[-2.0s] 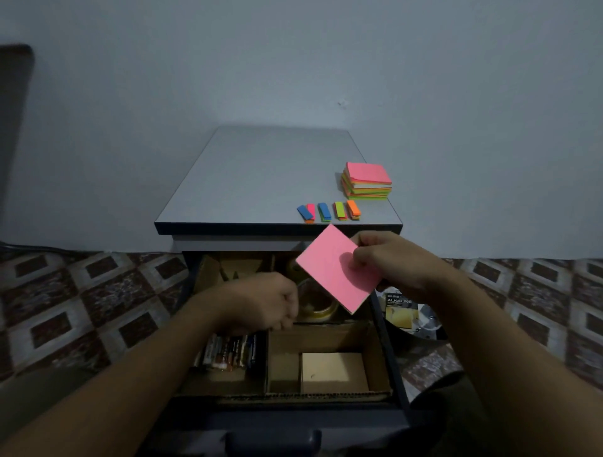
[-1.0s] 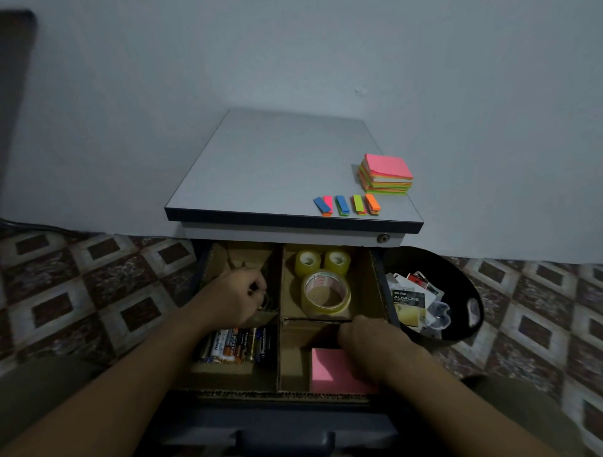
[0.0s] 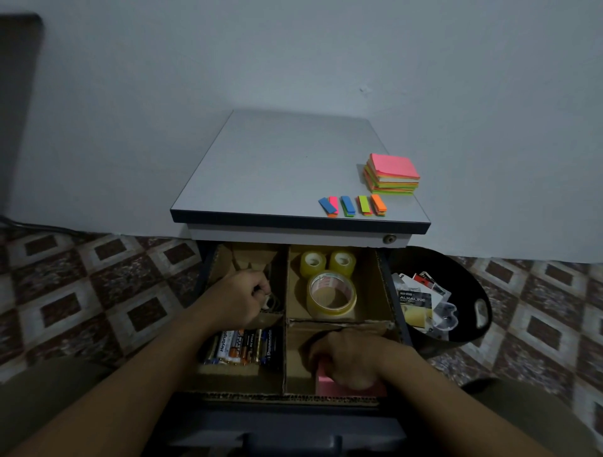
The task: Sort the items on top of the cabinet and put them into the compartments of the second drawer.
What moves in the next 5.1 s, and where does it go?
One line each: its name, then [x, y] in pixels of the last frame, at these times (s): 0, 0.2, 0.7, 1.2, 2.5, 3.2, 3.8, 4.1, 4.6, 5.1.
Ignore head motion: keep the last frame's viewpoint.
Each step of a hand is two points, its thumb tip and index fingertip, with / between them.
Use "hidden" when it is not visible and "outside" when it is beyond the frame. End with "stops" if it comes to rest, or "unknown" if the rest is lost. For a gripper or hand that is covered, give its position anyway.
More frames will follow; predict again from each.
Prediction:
light pink sticky note pad: [341, 386] [340, 387] [327, 382] [345, 365] stops
pink-topped stack of sticky notes: [393, 169] [393, 169] [393, 169] [393, 169] [398, 165] [420, 168] [430, 172] [418, 160] [382, 155] [374, 160]
green-topped stack of sticky notes: [391, 188] [391, 188] [391, 188] [391, 188] [391, 188] [391, 188] [397, 179] [385, 166] [329, 152] [325, 152]
left hand: [265, 290]/[271, 294] [266, 292]/[270, 298] [272, 286]/[276, 292] [322, 205]/[323, 214] [378, 171]/[371, 173] [383, 177]/[373, 174] [393, 174]/[388, 173] [376, 163]/[378, 163] [318, 142]/[324, 131] [314, 145]/[323, 136]
right hand: [325, 364]/[304, 368] [322, 365]/[305, 368] [322, 362]/[301, 361] [349, 267]/[336, 273] [401, 164]/[411, 168] [425, 170]/[421, 172] [436, 174]/[434, 173] [424, 162]/[422, 158] [393, 150]/[390, 149] [380, 155]/[378, 143]

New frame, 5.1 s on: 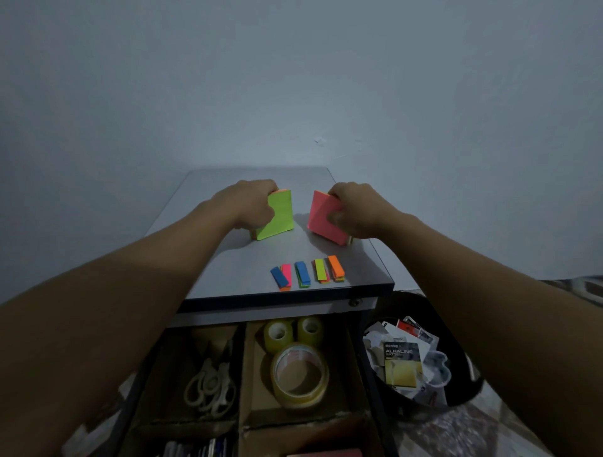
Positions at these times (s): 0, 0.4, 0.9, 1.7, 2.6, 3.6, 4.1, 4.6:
pink-topped stack of sticky notes: [328, 218] [328, 220] [332, 215] [376, 274] [364, 344] [356, 374] outside outside
green-topped stack of sticky notes: [275, 215] [274, 214] [261, 210] [263, 319] outside outside hidden hidden
left hand: [263, 208]/[274, 197] [261, 212]/[268, 183] [242, 206]/[248, 195] [249, 305]/[260, 296] outside/[338, 439] [304, 404]/[306, 410] [264, 380]/[272, 379] [259, 382]/[270, 379]
right hand: [333, 211]/[331, 199] [337, 214]/[321, 182] [343, 207]/[336, 200] [390, 263]/[375, 255] [375, 338]/[364, 327] [361, 364]/[350, 350] outside/[323, 455] outside/[330, 439]

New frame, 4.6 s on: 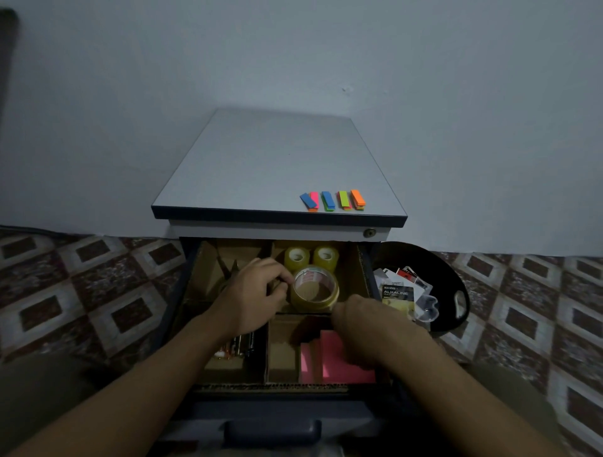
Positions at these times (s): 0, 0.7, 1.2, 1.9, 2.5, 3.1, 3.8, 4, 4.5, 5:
blue and pink page flag stack: [310, 201] [310, 201] [310, 201] [310, 201] [310, 201] [314, 205] [304, 192] [303, 193] [300, 191] [296, 191]
left hand: [284, 283]/[294, 281] [278, 271]/[287, 271] [279, 271]/[288, 273] [284, 272]/[292, 273] [304, 187]/[288, 202] [323, 198]/[294, 193] [300, 189]/[291, 185] [290, 188]/[291, 191] [293, 190]/[293, 190] [289, 195]/[293, 190]
right hand: [349, 345]/[339, 328] [335, 364]/[302, 354] [330, 362]/[306, 363] [326, 351]/[308, 346] [377, 191]/[378, 201] [346, 194]/[370, 197] [364, 189]/[375, 194] [372, 194]/[376, 195] [359, 194]/[369, 198] [363, 198]/[369, 198]

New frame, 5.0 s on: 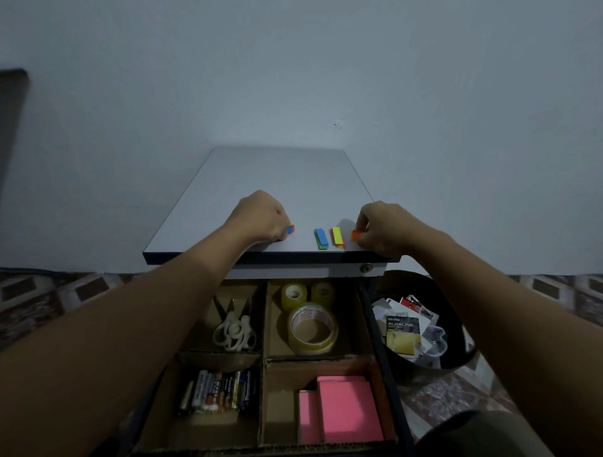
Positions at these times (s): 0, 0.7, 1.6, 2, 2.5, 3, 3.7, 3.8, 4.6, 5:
blue and pink page flag stack: [289, 229] [283, 224] [284, 231] [284, 233] [291, 233] [290, 231] [250, 224] [243, 224] [235, 224] [226, 216]
orange page flag stack: [356, 236] [354, 228] [353, 229] [354, 229] [351, 228] [352, 226] [297, 209] [293, 208] [288, 278] [285, 360]
left hand: [282, 234]/[286, 228] [276, 226]/[280, 218] [278, 227]/[281, 227] [275, 230]/[283, 228] [283, 224]/[292, 222] [280, 223]/[288, 224] [240, 217]/[245, 221] [232, 217]/[237, 222] [225, 216]/[233, 219] [218, 216]/[236, 206]
right hand: [357, 234]/[364, 233] [356, 227]/[361, 221] [353, 225]/[360, 227] [356, 224]/[359, 221] [356, 224]/[355, 220] [357, 223]/[357, 221] [304, 204]/[302, 204] [298, 203]/[296, 202] [291, 277]/[289, 279] [287, 359]/[283, 361]

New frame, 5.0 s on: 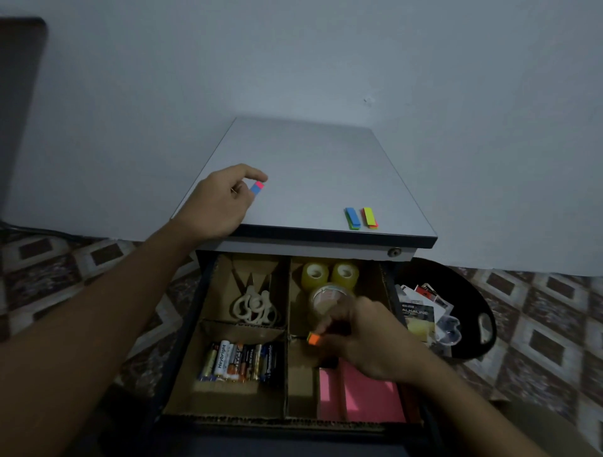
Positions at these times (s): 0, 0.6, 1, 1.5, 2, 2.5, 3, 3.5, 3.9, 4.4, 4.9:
blue and pink page flag stack: [256, 188] [259, 194] [261, 197] [261, 197] [260, 195] [300, 287] [310, 325] [303, 332] [303, 335] [303, 340] [306, 357]
orange page flag stack: [314, 338] [294, 382] [294, 384] [295, 383] [297, 371] stops
left hand: [248, 187]/[266, 178] [252, 191]/[268, 185] [253, 195]/[270, 191] [255, 196]/[269, 190] [251, 194]/[269, 186] [296, 286]/[304, 265] [315, 323]/[324, 300] [300, 335]/[303, 327] [298, 335]/[303, 331] [303, 342]/[306, 342] [284, 315]/[292, 306]
right hand: [315, 337]/[311, 339] [303, 372]/[300, 371] [303, 367]/[301, 359] [318, 392]/[306, 393] [319, 391]/[292, 388] [337, 323]/[327, 328] [323, 334]/[320, 331] [315, 335]/[311, 338] [307, 340]/[307, 340] [312, 341]/[311, 343] [313, 352]/[312, 352]

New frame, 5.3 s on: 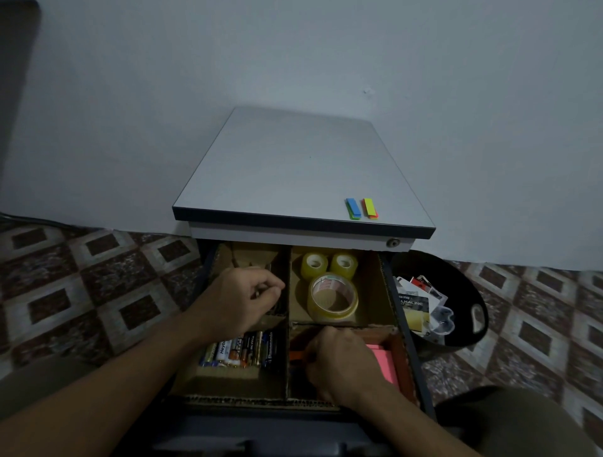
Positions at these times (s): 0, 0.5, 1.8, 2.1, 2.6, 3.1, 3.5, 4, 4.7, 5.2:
blue and green page flag stack: [353, 208] [353, 208] [353, 208] [353, 208] [353, 208] [353, 215] [328, 209] [319, 200] [317, 185] [315, 196]
yellow page flag stack: [369, 207] [369, 207] [369, 207] [369, 207] [369, 207] [368, 201] [373, 207] [368, 205] [355, 197] [351, 198]
left hand: [276, 289]/[284, 283] [277, 292]/[283, 288] [279, 283]/[284, 287] [301, 242]/[302, 257] [350, 193]/[330, 199] [359, 209]/[339, 196] [333, 204]/[323, 197] [315, 204]/[304, 197] [314, 185]/[313, 180] [310, 190]/[313, 189]
right hand: [310, 364]/[307, 361] [311, 357]/[314, 346] [318, 358]/[300, 359] [359, 281]/[348, 288] [372, 194]/[384, 204] [367, 211]/[385, 205] [370, 211]/[378, 208] [367, 201]/[370, 203] [353, 194]/[360, 196] [352, 195]/[355, 195]

